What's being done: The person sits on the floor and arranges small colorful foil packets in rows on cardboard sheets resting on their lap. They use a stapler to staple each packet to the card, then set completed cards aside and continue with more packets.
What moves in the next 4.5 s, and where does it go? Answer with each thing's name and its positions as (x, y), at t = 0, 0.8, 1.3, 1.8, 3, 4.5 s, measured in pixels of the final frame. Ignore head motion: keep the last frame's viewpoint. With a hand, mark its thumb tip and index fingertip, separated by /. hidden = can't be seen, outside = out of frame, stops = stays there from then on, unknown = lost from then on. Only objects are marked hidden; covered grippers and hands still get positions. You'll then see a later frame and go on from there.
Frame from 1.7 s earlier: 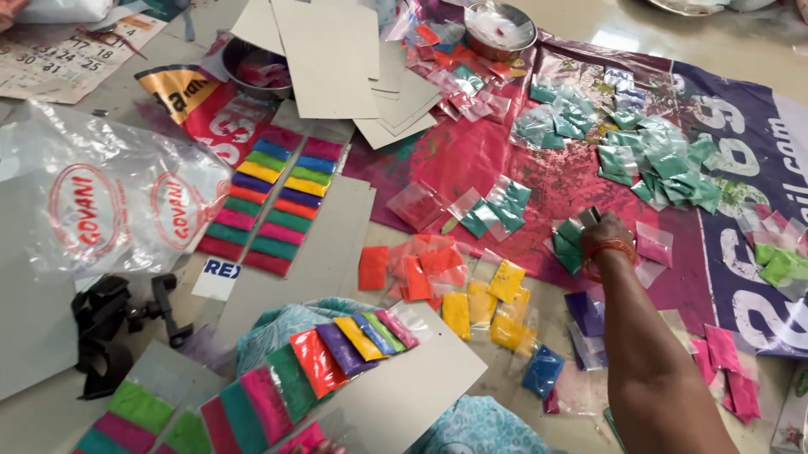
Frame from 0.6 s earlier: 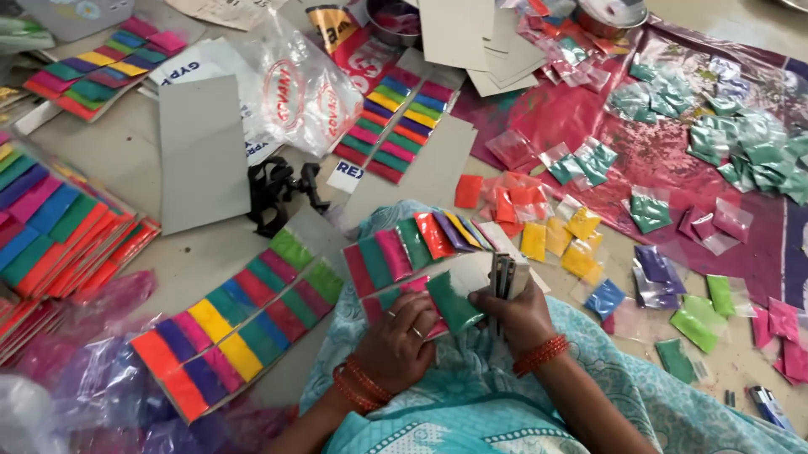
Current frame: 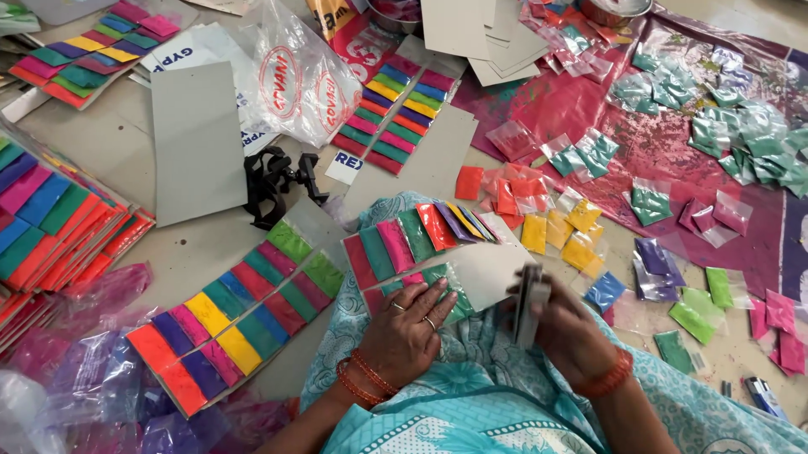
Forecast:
metal stapler: (529, 305) (488, 327) (459, 345) (597, 277) (563, 196) (529, 266)
dark green packet: (448, 293) (449, 294) (429, 314) hidden hidden (402, 296)
orange packet: hidden hidden hidden hidden (536, 195) (444, 297)
left hand: (435, 332)/(451, 296) (438, 338)/(456, 297) (425, 347)/(447, 299) (431, 350)/(447, 300) (429, 348)/(445, 306) (442, 341)/(453, 309)
right hand: (522, 298)/(521, 281) (478, 295)/(469, 301) (455, 317)/(449, 314) (600, 260)/(569, 258) (544, 209)/(562, 207) (527, 276)/(517, 246)

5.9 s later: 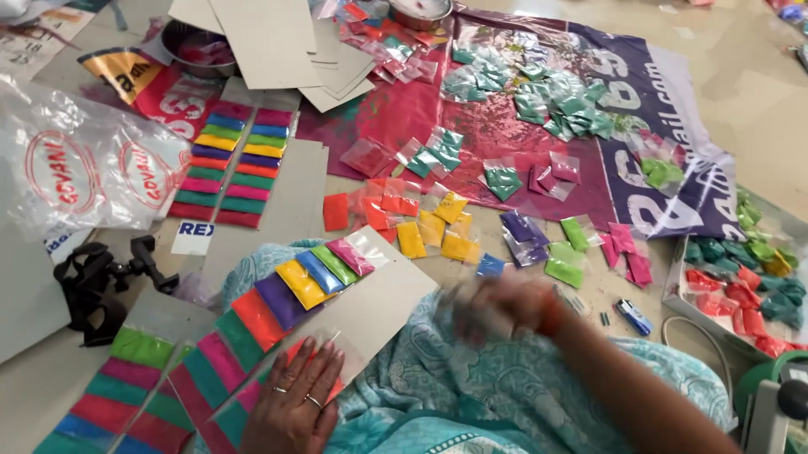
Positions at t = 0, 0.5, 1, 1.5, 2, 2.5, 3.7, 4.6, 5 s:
metal stapler: (473, 315) (534, 235) (396, 312) (370, 333) (438, 392) (392, 364) (434, 232) (391, 315) (418, 394)
cardboard card with packet rows ending in magenta: (300, 340) (316, 344) (317, 341) (310, 344) stops
orange packet: (307, 370) (318, 372) (321, 372) (299, 374) (296, 366) (295, 365) (270, 379) stops
purple packet: (519, 228) (517, 242) (354, 330) (333, 361) (334, 360) (334, 359) (302, 361) stops
yellow packet: (410, 240) (410, 240) (410, 240) (410, 240) (410, 240) (410, 240) (415, 245) (339, 356) (334, 356)
left hand: (332, 402)/(335, 353) (339, 407)/(342, 358) (342, 405)/(332, 369) (342, 409)/(339, 363) (345, 403)/(345, 361) (346, 402)/(343, 358) (333, 408)/(334, 367) (340, 406)/(340, 362) (344, 398)/(336, 354)
right hand: (477, 304)/(450, 303) (528, 215)/(523, 221) (402, 316)/(391, 305) (383, 356)/(361, 332) (413, 374)/(398, 369) (376, 336)/(370, 346) (420, 250)/(448, 237) (366, 345)/(379, 328) (408, 380)/(399, 380)

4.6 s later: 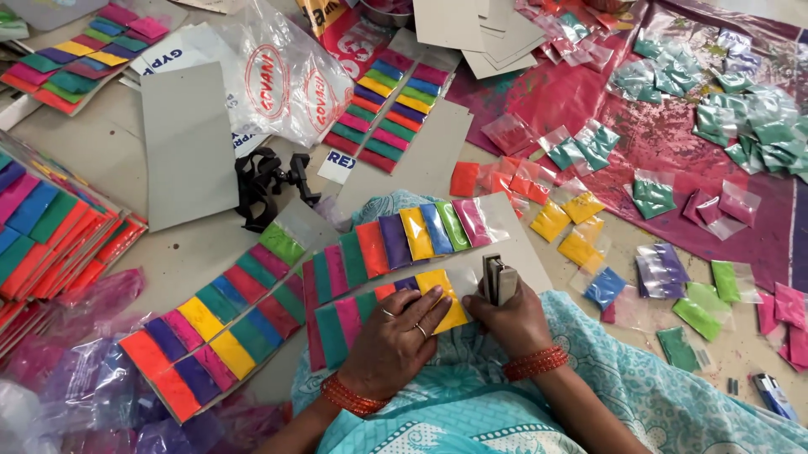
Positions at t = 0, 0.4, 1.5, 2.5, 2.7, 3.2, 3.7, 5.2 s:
metal stapler: (499, 280) (505, 361) (517, 344) (575, 266) (595, 264) (506, 273) (527, 336) (556, 310)
yellow packet: (441, 299) (440, 295) (433, 292) (430, 291) (430, 291) (429, 294) (422, 289) (425, 281)
blue packet: (605, 288) (605, 288) (605, 288) (585, 273) (557, 276) (452, 285) (450, 281) (461, 275)
left hand: (433, 341)/(446, 301) (440, 334)/(445, 293) (441, 330)/(464, 289) (443, 326)/(451, 291) (441, 327)/(447, 292) (445, 324)/(443, 292) (443, 323)/(464, 291) (446, 326)/(462, 301)
right hand: (467, 298)/(482, 288) (501, 343)/(488, 342) (508, 319)/(486, 305) (572, 273)/(595, 265) (588, 270)/(607, 264) (480, 288)/(496, 275) (513, 316)/(504, 299) (555, 280)/(525, 291)

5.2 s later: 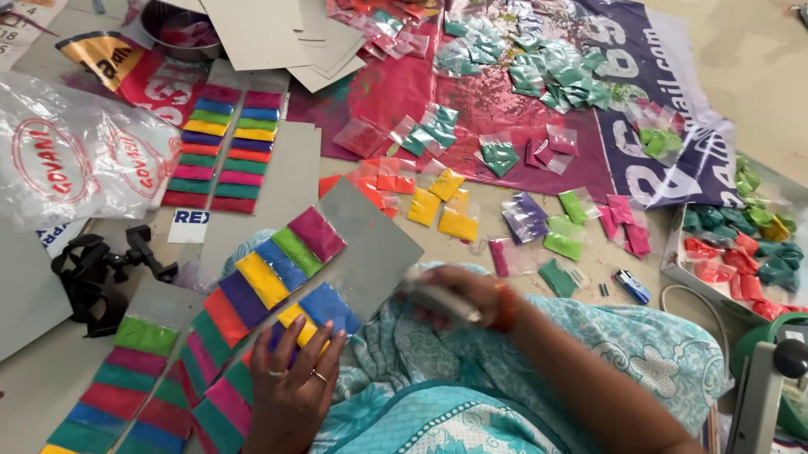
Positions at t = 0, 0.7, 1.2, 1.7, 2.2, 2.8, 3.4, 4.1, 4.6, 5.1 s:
metal stapler: (439, 300) (571, 223) (497, 211) (395, 265) (427, 333) (390, 318) (405, 309) (556, 176) (567, 133) (563, 149)
cardboard card with packet rows ending in magenta: (290, 315) (310, 309) (304, 309) (294, 317) (293, 315) (299, 314) (304, 310) (286, 287) (275, 299) (265, 310)
purple packet: (276, 340) (269, 352) (270, 348) (268, 351) (267, 351) (267, 355) (269, 345) hidden hidden hidden
yellow packet: (299, 327) (286, 331) (288, 327) (286, 327) (283, 327) (284, 331) (284, 323) (261, 328) (269, 323) (279, 318)
blue packet: (328, 310) (313, 314) (324, 318) (307, 313) (303, 311) (304, 314) (304, 306) (277, 319) (286, 313) (296, 305)
lime green packet: (566, 231) (561, 237) (442, 236) (344, 314) (335, 313) (338, 314) (345, 303) (315, 307) (301, 322) (289, 335)
magenta packet: (562, 140) (562, 140) (562, 140) (562, 140) (562, 140) (562, 140) (562, 140) (562, 140) (554, 142) (555, 164)
left hand: (336, 363)/(341, 334) (340, 358)/(347, 321) (343, 357)/(339, 331) (342, 355)/(348, 316) (346, 350)/(343, 309) (347, 353)/(344, 311) (348, 346)/(347, 304) (336, 331)/(337, 308) unknown
right hand: (428, 273)/(409, 292) (566, 248)/(579, 227) (472, 230)/(479, 211) (373, 297)/(382, 274) (414, 315)/(408, 301) (369, 297)/(368, 308) (384, 284)/(381, 295) (548, 188)/(560, 186) (566, 142)/(576, 136) (564, 165)/(571, 152)

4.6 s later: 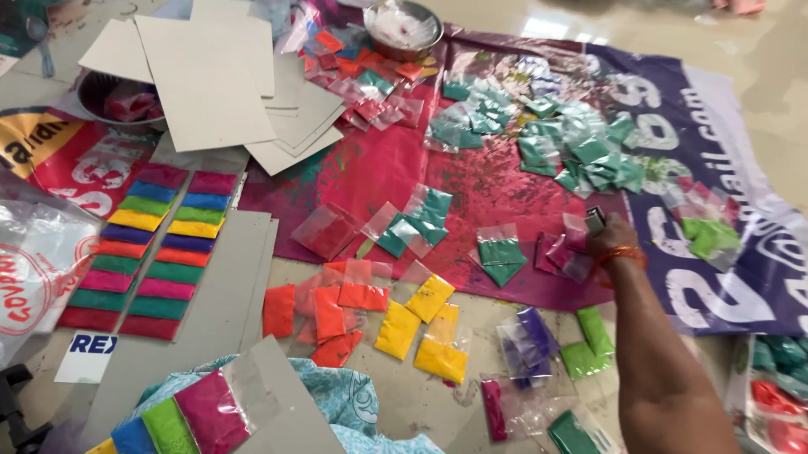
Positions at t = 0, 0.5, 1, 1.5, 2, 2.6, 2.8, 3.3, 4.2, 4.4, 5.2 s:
metal stapler: (595, 221) (589, 239) (436, 339) (349, 404) outside outside outside outside outside outside outside
cardboard card with packet rows ending in magenta: (206, 439) (201, 439) outside outside outside outside outside outside outside outside outside
magenta packet: (578, 233) (578, 261) (371, 390) outside outside outside outside outside outside outside outside
right hand: (592, 232)/(605, 225) (589, 259)/(599, 242) (423, 366)/(426, 349) (327, 449)/(342, 410) outside outside outside (302, 441)/(303, 447) outside (327, 451)/outside outside

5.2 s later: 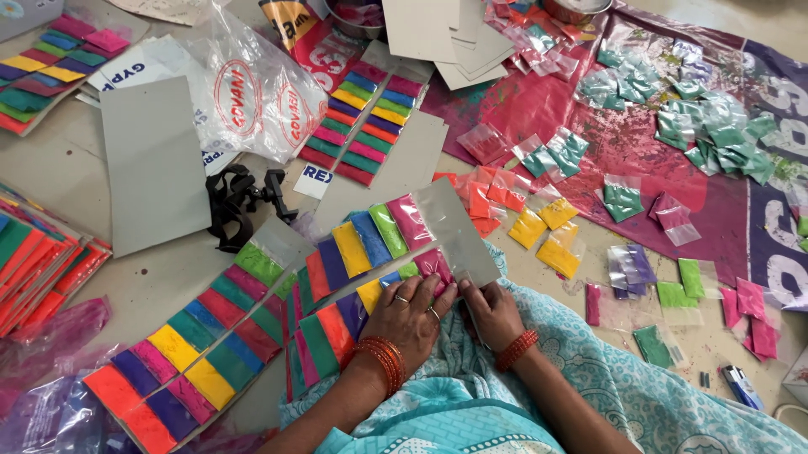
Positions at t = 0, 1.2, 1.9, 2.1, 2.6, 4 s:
metal stapler: (470, 315) hidden hidden hidden hidden (569, 296)
cardboard card with packet rows ending in magenta: (389, 280) (400, 274) (418, 288) (416, 292) (459, 290) (424, 300)
cardboard card with packet rows ending in lime green: (196, 343) (206, 330) (205, 310) (128, 327) (432, 310) (402, 303)
dark green packet: (317, 343) (325, 329) (365, 332) (363, 335) hidden hidden
orange packet: (336, 332) (344, 321) (386, 326) (384, 330) hidden hidden
purple packet: (353, 315) (365, 314) (407, 321) (405, 325) hidden hidden
yellow packet: (371, 296) (387, 306) (427, 314) (426, 318) hidden hidden
blue packet: (390, 280) (408, 299) (448, 309) (444, 312) hidden hidden
lime green packet: (409, 271) (430, 293) (470, 303) (463, 307) hidden hidden
magenta packet: (436, 270) (456, 283) (496, 296) (486, 298) hidden hidden
left hand: (436, 321)/(451, 283) (274, 222)/(266, 221) (168, 240)/(170, 238) (38, 249)/(47, 228) (459, 223)/(452, 205) (369, 270)/(384, 241)
right hand: (467, 282)/(463, 293) (498, 278)/(498, 263) (541, 295)/(541, 279) (531, 293)/(537, 275) (523, 303)/(519, 279) (521, 303)/(510, 297)

